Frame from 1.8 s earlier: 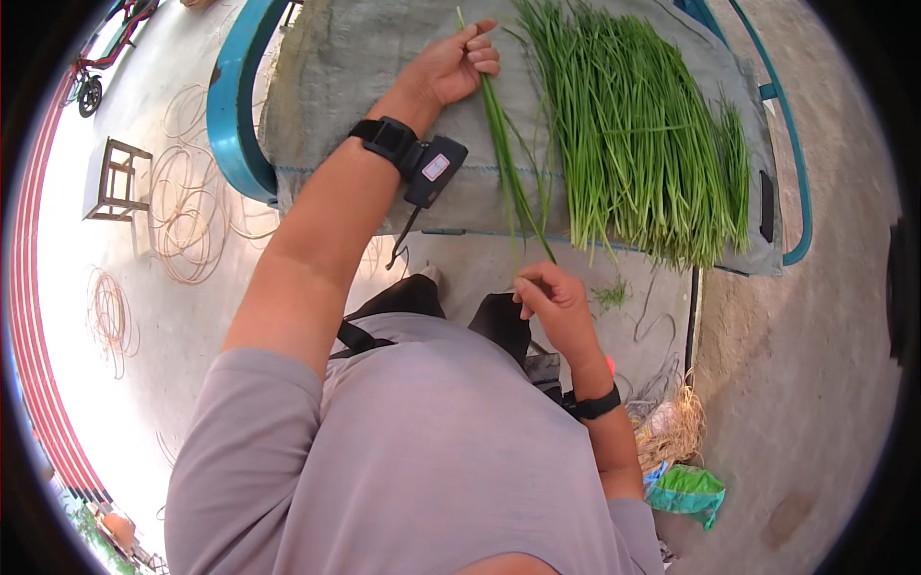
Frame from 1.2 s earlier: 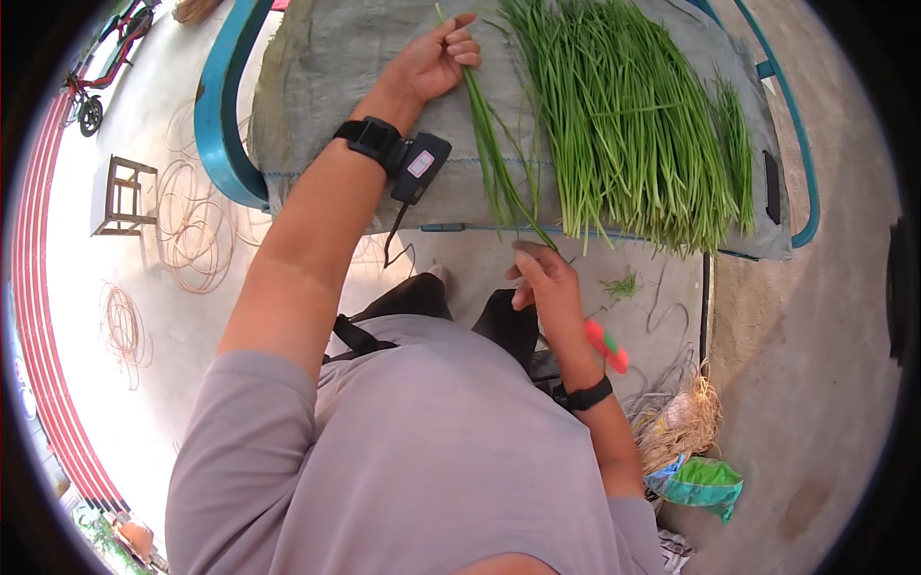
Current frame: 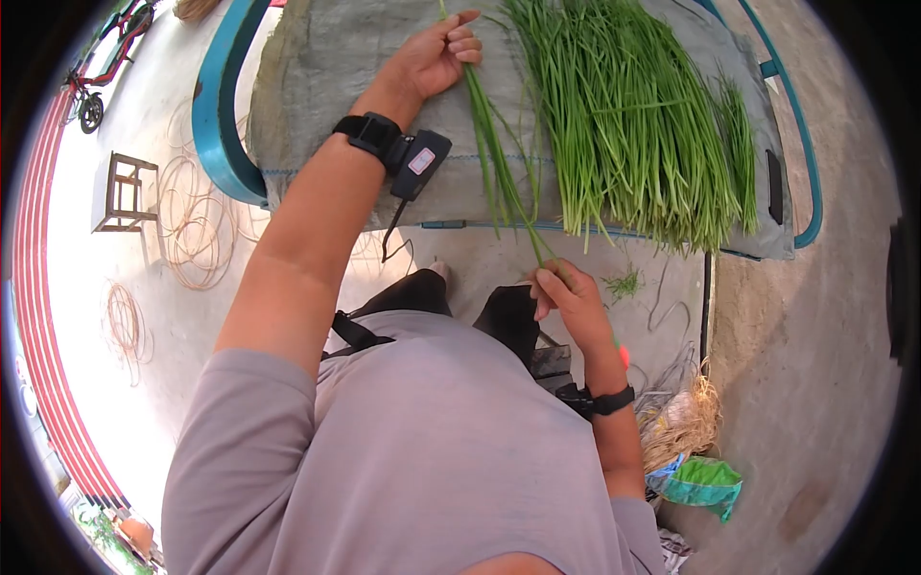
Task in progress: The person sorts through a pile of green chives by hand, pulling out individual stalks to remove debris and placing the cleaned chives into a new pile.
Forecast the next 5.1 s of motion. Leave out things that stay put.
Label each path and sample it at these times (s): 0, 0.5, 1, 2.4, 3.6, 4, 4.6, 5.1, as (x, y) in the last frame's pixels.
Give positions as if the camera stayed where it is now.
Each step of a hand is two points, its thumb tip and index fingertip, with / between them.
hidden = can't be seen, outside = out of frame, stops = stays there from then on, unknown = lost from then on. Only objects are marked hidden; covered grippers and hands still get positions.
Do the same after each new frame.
bunch of green chives: (484, 124) (486, 123) (484, 124) (462, 154) (476, 130) (459, 136) (448, 145) (448, 148)
green chive stalk: (537, 170) (537, 170) (537, 170) (532, 168) (523, 193) (519, 198) hidden hidden
left hand: (454, 14)/(478, 14) (453, 15)/(471, 15) (454, 14)/(468, 14) (526, 121)/(535, 129) (440, 40)/(459, 43) (435, 42)/(449, 41) stops
right hand: (541, 275)/(530, 273) (564, 316)/(548, 321) (577, 308)/(564, 312) (533, 237)/(520, 244) (572, 274)/(555, 284) (585, 314)/(570, 326) (572, 323)/(571, 318) (524, 246)/(520, 231)

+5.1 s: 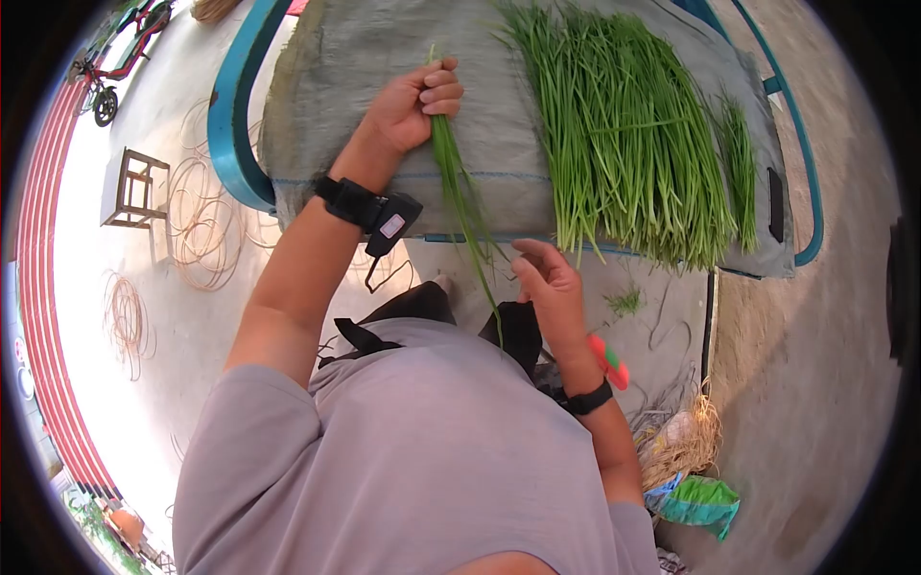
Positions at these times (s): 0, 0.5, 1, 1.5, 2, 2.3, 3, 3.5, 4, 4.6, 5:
bunch of green chives: (449, 165) (451, 159) (452, 166) (452, 169) (494, 231) (494, 221) (494, 218) (496, 215) (494, 217) (488, 210) (486, 206)
left hand: (440, 62)/(452, 63) (440, 62)/(451, 63) (442, 62)/(454, 64) (455, 67)/(469, 75) (565, 186)/(562, 207) (556, 171)/(553, 195) (555, 171)/(552, 196) (556, 167)/(551, 191) (559, 173)/(557, 196) (549, 157)/(546, 182) (552, 161)/(548, 185)
right hand: (519, 262)/(516, 247) (498, 226)/(506, 221) (510, 295)/(519, 282) (572, 239)/(580, 226) (583, 254)/(589, 245) (589, 280)/(595, 272) (581, 251)/(586, 252) (566, 252)/(584, 227) (569, 244)/(571, 245) (583, 246)/(577, 251) (576, 237)/(549, 253)

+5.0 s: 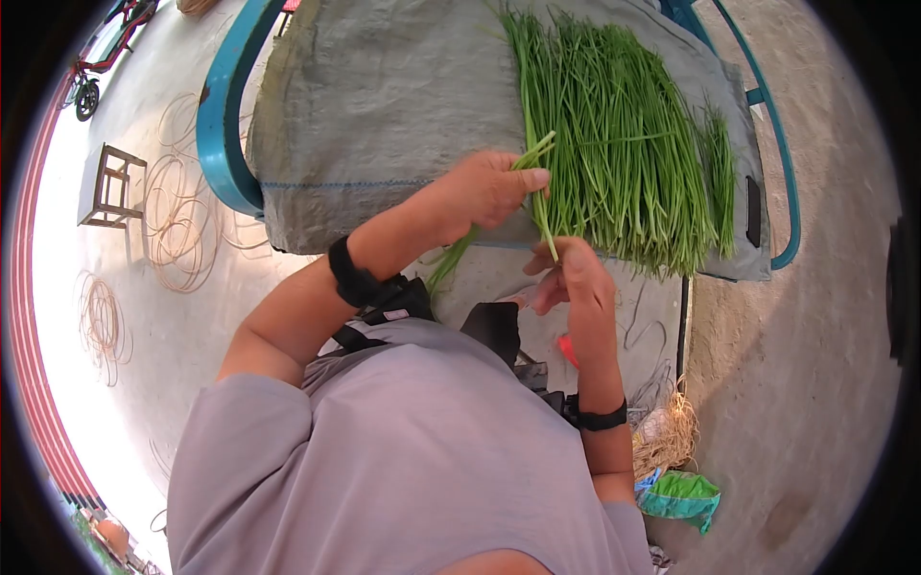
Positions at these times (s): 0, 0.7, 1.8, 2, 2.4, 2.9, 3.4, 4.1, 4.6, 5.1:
bunch of green chives: (482, 216) (484, 213) (527, 242) (558, 212) (456, 136) (456, 154) (455, 155) stops
green chive stalk: (531, 155) (528, 142) (538, 184) (536, 213) (510, 164) (518, 183) (526, 192) (509, 215) (509, 210) hidden
left hand: (548, 173)/(543, 196) (547, 166)/(541, 188) (585, 280)/(610, 261) (615, 233)/(617, 210) (440, 37)/(457, 47) (439, 46)/(451, 56) stops
right hand: (570, 249)/(542, 263) (565, 270)/(564, 271) (558, 253)/(592, 190) (538, 254)/(531, 234) (562, 250)/(537, 259) (586, 268)/(562, 273) (610, 302)/(588, 308) (574, 346)/(564, 362) (578, 349)/(579, 366) (580, 375)/(582, 379)

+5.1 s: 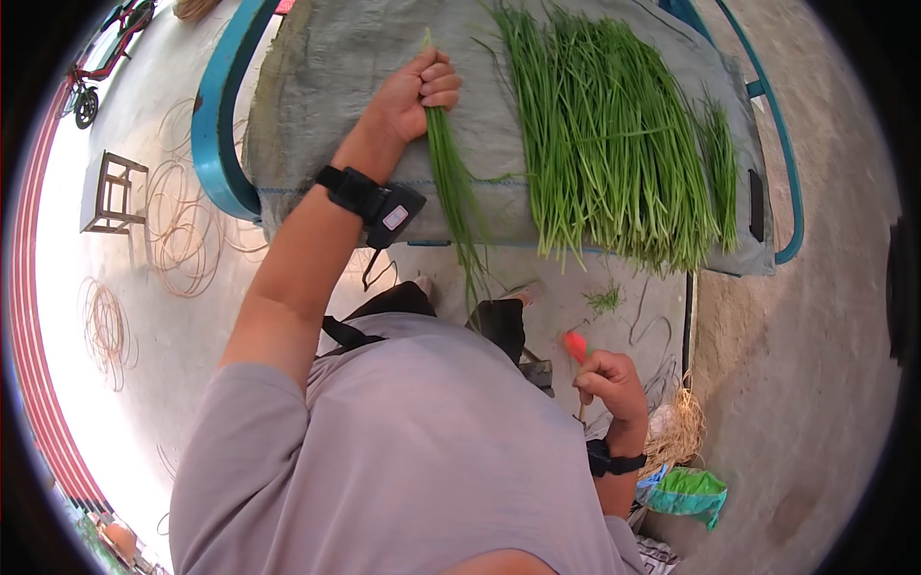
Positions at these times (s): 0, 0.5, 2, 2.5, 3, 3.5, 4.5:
bunch of green chives: (445, 158) (445, 157) (544, 148) (469, 127) (457, 120) (459, 123) (465, 127)
green chive stalk: hidden hidden (605, 162) (531, 112) (542, 124) (560, 131) hidden
left hand: (430, 46)/(439, 60) (432, 46)/(445, 59) (627, 130)/(628, 120) (423, 22)/(441, 30) (395, 23)/(410, 29) stops
right hand: (581, 375)/(583, 379) (589, 267)/(579, 275) (580, 190)/(592, 159) (606, 188)/(594, 187) (654, 189)/(643, 177) (702, 213)/(688, 199) (544, 337)/(537, 342)

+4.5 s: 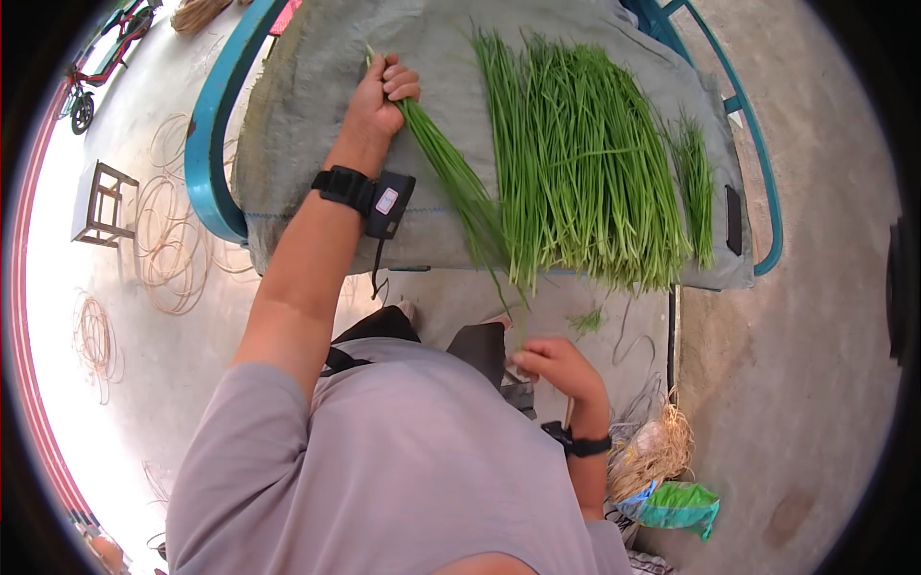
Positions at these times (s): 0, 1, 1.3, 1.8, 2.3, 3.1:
bunch of green chives: (442, 155) (475, 273) (483, 281) (487, 284) (492, 290) (484, 211)
green chive stalk: hidden (534, 300) (528, 273) (531, 263) hidden hidden
left hand: (374, 53)/(389, 58) (567, 232)/(570, 269) (556, 230)/(566, 263) (551, 234)/(558, 271) (557, 263)/(561, 292) (461, 80)/(475, 89)
right hand: (518, 357)/(512, 362) (617, 286)/(610, 277) (603, 260)/(592, 253) (601, 226)/(583, 227) (568, 232)/(557, 236) (556, 237)/(467, 258)

